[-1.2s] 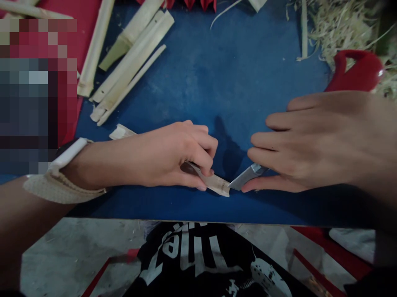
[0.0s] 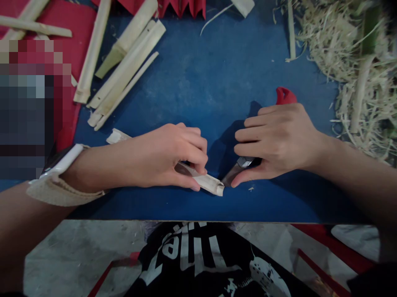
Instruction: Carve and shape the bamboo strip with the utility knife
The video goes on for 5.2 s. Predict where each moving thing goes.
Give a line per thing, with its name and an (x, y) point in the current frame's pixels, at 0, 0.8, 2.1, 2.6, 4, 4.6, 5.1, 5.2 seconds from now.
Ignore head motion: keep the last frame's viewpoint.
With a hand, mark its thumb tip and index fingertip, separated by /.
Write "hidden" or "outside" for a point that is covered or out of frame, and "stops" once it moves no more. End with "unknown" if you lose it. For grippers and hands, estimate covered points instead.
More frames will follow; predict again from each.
short pale split bamboo strip: (203, 180) (204, 180) (206, 162) (202, 161) stops
red utility knife: (244, 163) (244, 164) (262, 148) (249, 157) (253, 160) (254, 161) (250, 156) (250, 156)
left hand: (200, 182)/(189, 181) (195, 182)/(189, 181) (211, 164)/(204, 168) (207, 159)/(200, 166) (209, 159)/(233, 153) (206, 157)/(226, 156) (212, 159)/(235, 148) (209, 159)/(235, 149)
right hand: (224, 176)/(251, 155) (228, 183)/(251, 156) (267, 146)/(231, 147) (265, 148)/(232, 149) (262, 152)/(230, 148) (261, 153)/(229, 154) (268, 147)/(236, 147) (267, 148)/(236, 147)

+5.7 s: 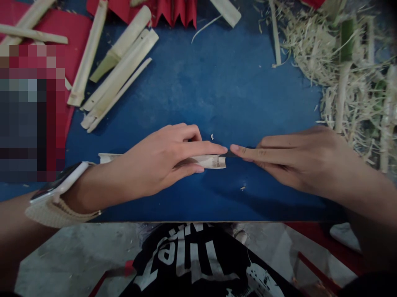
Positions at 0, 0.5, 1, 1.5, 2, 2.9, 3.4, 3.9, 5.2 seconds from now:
short pale split bamboo strip: (197, 160) (197, 159) (197, 159) (197, 161) (189, 141) (200, 152) (203, 156) (203, 155) (206, 158)
red utility knife: (239, 158) (239, 157) (242, 156) (257, 156) (250, 137) (245, 158) (245, 158) (242, 156) (239, 161)
left hand: (202, 158)/(227, 149) (203, 159)/(227, 149) (206, 158)/(225, 149) (202, 160)/(210, 160) (195, 141)/(202, 143) (198, 142)/(198, 152) (201, 152)/(203, 156) (203, 154)/(203, 155) (209, 157)/(210, 157)
right hand: (256, 154)/(228, 150) (249, 151)/(225, 150) (251, 148)/(224, 154) (247, 156)/(227, 160) (254, 130)/(235, 127) (234, 154)/(225, 145) (242, 160)/(238, 158) (244, 155)/(234, 150) (248, 162)/(233, 157)

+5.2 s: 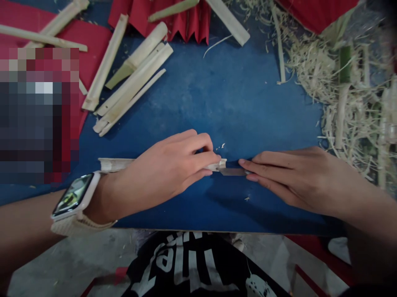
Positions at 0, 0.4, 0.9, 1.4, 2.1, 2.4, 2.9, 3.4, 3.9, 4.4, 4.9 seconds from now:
short pale split bamboo strip: (212, 167) (212, 168) (211, 167) (204, 166) (200, 165) (200, 165) (200, 165) (201, 166) (208, 167) stops
red utility knife: (244, 172) (246, 173) (244, 171) (245, 165) (250, 160) (248, 162) (242, 160) (241, 162) stops
left hand: (216, 166)/(216, 165) (213, 167)/(217, 165) (211, 165)/(218, 167) (210, 165)/(220, 165) (214, 165)/(213, 165) (215, 165)/(213, 164) (214, 164)/(210, 167) (212, 163)/(222, 159) (212, 162)/(229, 160) stops
right hand: (253, 172)/(239, 167) (253, 170)/(241, 167) (250, 171)/(243, 169) (245, 162)/(239, 157) (253, 157)/(252, 162) (257, 159)/(232, 151) (256, 158)/(229, 151) (257, 160)/(231, 157) (256, 157)/(233, 156) (255, 158)/(231, 155) (253, 156)/(228, 153)

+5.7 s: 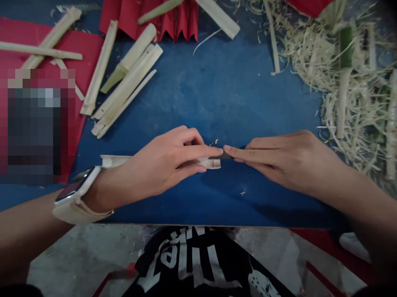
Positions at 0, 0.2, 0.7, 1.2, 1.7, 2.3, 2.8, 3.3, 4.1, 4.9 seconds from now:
red utility knife: (232, 158) (233, 159) (237, 158) (249, 152) (249, 151) (233, 159) (234, 161) (236, 159) (234, 160) (237, 163)
right hand: (244, 156)/(222, 152) (248, 154)/(225, 152) (250, 154)/(226, 152) (252, 157)/(227, 152) (250, 157)/(225, 153) (241, 159)/(220, 155) (242, 159)/(218, 157) (248, 155)/(226, 153) (247, 160)/(225, 156) (249, 154)/(226, 158)

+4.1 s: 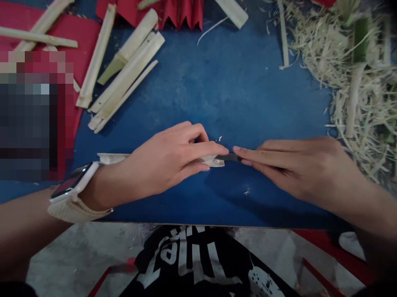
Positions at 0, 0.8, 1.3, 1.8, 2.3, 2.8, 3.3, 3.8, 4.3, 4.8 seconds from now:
short pale split bamboo strip: (205, 160) (205, 159) (205, 161) (206, 160) (205, 161) (200, 160) (126, 149) (190, 143) (197, 152) (197, 152)
red utility knife: (238, 158) (241, 162) (240, 158) (238, 159) (240, 158) (245, 156) (265, 146) (289, 133) (290, 126) (272, 159)
left hand: (208, 157)/(227, 154) (207, 159)/(228, 151) (208, 158)/(229, 153) (208, 158)/(227, 154) (206, 158)/(228, 153) (208, 158)/(225, 146) (197, 149)/(228, 152) (180, 147)/(201, 121) (195, 149)/(207, 139) (193, 157)/(226, 147)
right hand: (251, 159)/(229, 153) (253, 153)/(230, 156) (254, 152)/(229, 152) (247, 157)/(228, 151) (249, 156)/(231, 151) (253, 156)/(241, 153) unknown

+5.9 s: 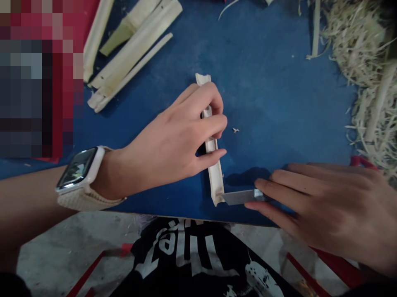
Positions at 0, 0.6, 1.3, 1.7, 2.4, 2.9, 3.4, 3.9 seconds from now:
short pale split bamboo strip: (211, 144) (212, 144) (212, 144) (213, 144) (218, 147) (215, 148) (212, 151) (211, 152)
red utility knife: (258, 196) (259, 192) (261, 191) (262, 188) (267, 167) (270, 168) (270, 172) (270, 188)
left hand: (221, 142)/(210, 146) (223, 137)/(204, 150) (219, 132)/(205, 150) (217, 133)/(205, 152) (212, 114)/(191, 119) (218, 114)/(198, 117) (225, 93)/(216, 91) (219, 97)/(218, 95)
right hand: (251, 194)/(258, 191) (250, 193)/(259, 192) (247, 190)/(260, 192) (249, 176)/(270, 184) (254, 168)/(256, 160) (250, 174)/(240, 161) (252, 176)/(239, 162) (265, 185)/(232, 182)

